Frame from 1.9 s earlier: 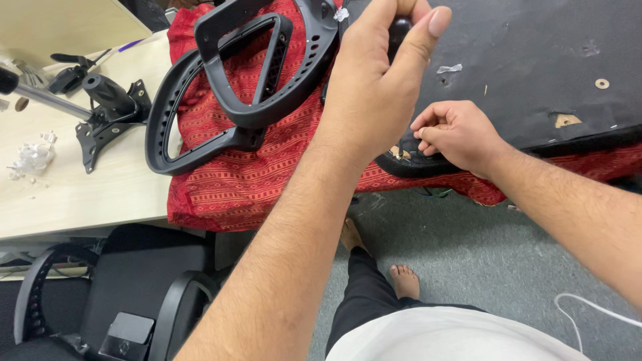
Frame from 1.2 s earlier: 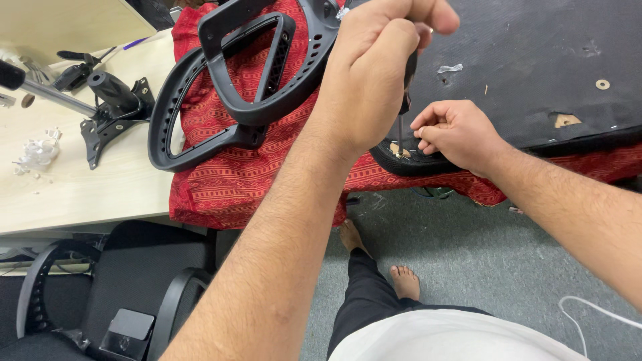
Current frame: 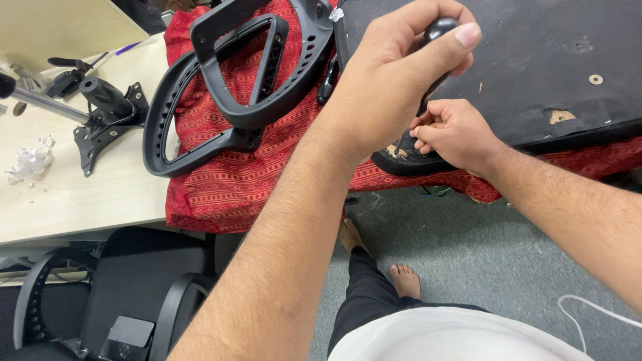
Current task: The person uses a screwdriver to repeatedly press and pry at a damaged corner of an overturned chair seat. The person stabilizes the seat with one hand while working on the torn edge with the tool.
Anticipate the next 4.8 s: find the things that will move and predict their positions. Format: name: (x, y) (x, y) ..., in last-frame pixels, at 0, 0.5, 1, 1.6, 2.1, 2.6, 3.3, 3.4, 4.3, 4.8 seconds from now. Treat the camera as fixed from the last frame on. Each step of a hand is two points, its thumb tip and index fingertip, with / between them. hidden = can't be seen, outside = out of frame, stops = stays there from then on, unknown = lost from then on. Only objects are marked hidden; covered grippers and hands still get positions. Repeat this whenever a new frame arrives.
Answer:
black-handled screwdriver: (425, 85) (409, 65) (404, 64) (400, 62) (393, 86) (411, 90) (400, 79) (389, 66) (368, 67) (397, 48)
left hand: (472, 31)/(470, 44) (470, 39)/(417, 46) (468, 39)/(427, 47) (473, 43)/(418, 61) (388, 8)/(416, 44) (438, 24)/(444, 27) (437, 24)/(422, 42) (431, 13)/(423, 35) (398, 30)/(399, 54) (445, 7)/(424, 48)
right hand: (416, 130)/(412, 129) (415, 130)/(411, 130) (417, 131)/(412, 131) (417, 131)/(412, 130) (418, 131)/(413, 131) (419, 130)/(414, 130) (420, 129)/(414, 128) (419, 129)/(414, 129) (424, 125)/(420, 125) (405, 115)/(404, 123)

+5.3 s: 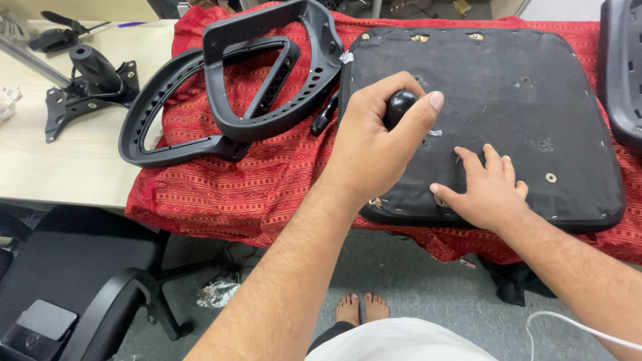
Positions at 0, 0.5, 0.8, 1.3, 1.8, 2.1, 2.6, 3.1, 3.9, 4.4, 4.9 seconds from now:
black-handled screwdriver: (397, 115) (408, 131) (406, 125) (379, 138) (384, 139) (387, 138) (385, 125) (373, 130) (376, 143) (383, 142) (390, 138)
left hand: (439, 100)/(425, 120) (412, 78)/(417, 123) (409, 75)/(416, 114) (421, 86)/(426, 84) (402, 90)/(425, 73) (424, 103)/(420, 85) (417, 86)/(419, 71) (377, 90)/(412, 88) (379, 110)/(405, 121) (394, 105)/(410, 128) (398, 107)/(418, 125)
right hand: (432, 193)/(460, 149) (422, 217)/(458, 148) (425, 221)/(445, 149) (429, 229)/(448, 145) stops

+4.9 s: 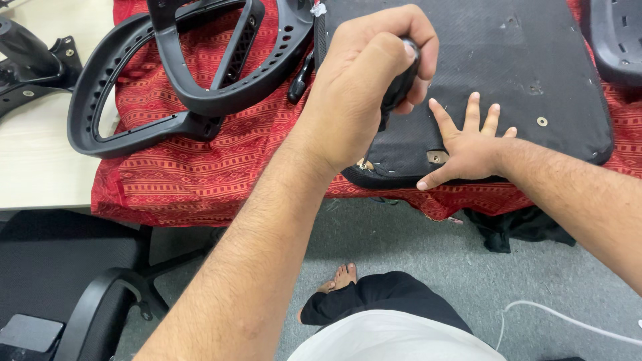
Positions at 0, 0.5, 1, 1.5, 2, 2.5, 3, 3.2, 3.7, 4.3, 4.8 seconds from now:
black-handled screwdriver: (393, 94) (416, 81) (417, 57) (419, 32) (430, 56) (405, 57) (416, 64) (425, 73) (422, 88) (435, 108) (426, 80)
left hand: (402, 54)/(425, 76) (431, 27)/(432, 73) (463, 31)/(458, 69) (465, 18)/(465, 6) (494, 49)/(436, 41) (457, 30)/(430, 66) (462, 35)/(462, 56) (489, 55)/(471, 60) (496, 75)/(435, 91) (464, 46)/(471, 94) (494, 71)/(438, 79)

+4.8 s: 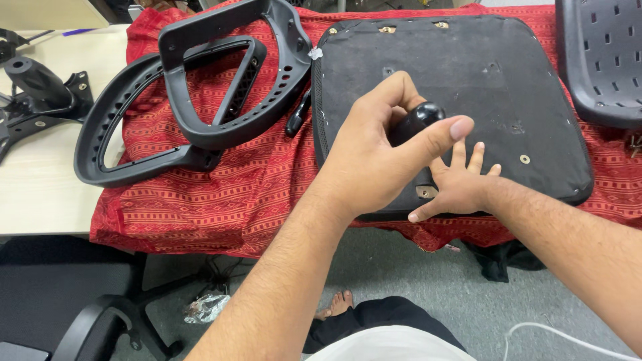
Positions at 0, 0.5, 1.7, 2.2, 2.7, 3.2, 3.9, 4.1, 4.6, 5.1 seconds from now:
black-handled screwdriver: (409, 128) (376, 130) (376, 129) (399, 118) (367, 133) (360, 152) (367, 147) (370, 146) (378, 142) (396, 136)
left hand: (465, 125)/(420, 127) (397, 56)/(404, 117) (390, 71)/(395, 126) (418, 51)/(413, 119) (375, 72)/(389, 122) (377, 103)/(380, 131) (383, 77)/(391, 133) (388, 78)/(397, 131) (394, 83)/(401, 127) (424, 80)/(416, 133)

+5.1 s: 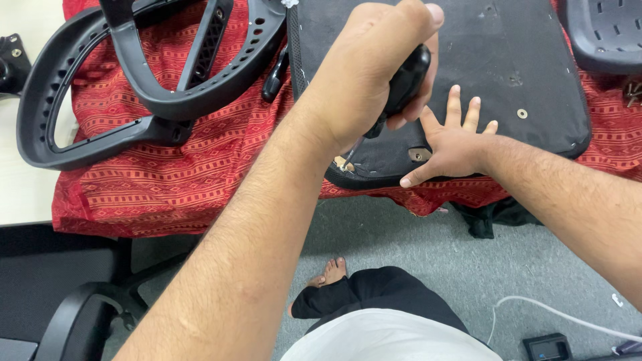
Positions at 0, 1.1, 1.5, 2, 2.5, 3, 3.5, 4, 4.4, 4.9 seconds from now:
black-handled screwdriver: (397, 95) (396, 96) (393, 92) (393, 94) (429, 87) (355, 155) (398, 84) (368, 99) (356, 108) (346, 99)
left hand: (432, 16)/(420, 90) (422, 17)/(425, 70) (416, 9)/(426, 64) (419, 16)/(416, 79) (460, 3)/(441, 79) (476, 16)/(449, 75) outside/(420, 69) outside/(408, 65) (398, 24)/(360, 60) (392, 2)/(384, 50)

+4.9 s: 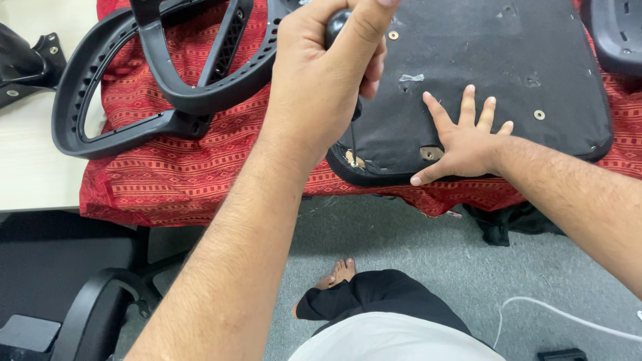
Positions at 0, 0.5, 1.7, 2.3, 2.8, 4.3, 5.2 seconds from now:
black-handled screwdriver: (351, 85) (368, 87) (354, 84) (373, 73) (343, 69) (400, 133) (434, 116)
left hand: outside/(390, 39) outside/(410, 22) (347, 7)/(386, 27) (418, 68)/(363, 65) (389, 25)/(377, 71) (431, 41)/(408, 115) outside/(453, 82)

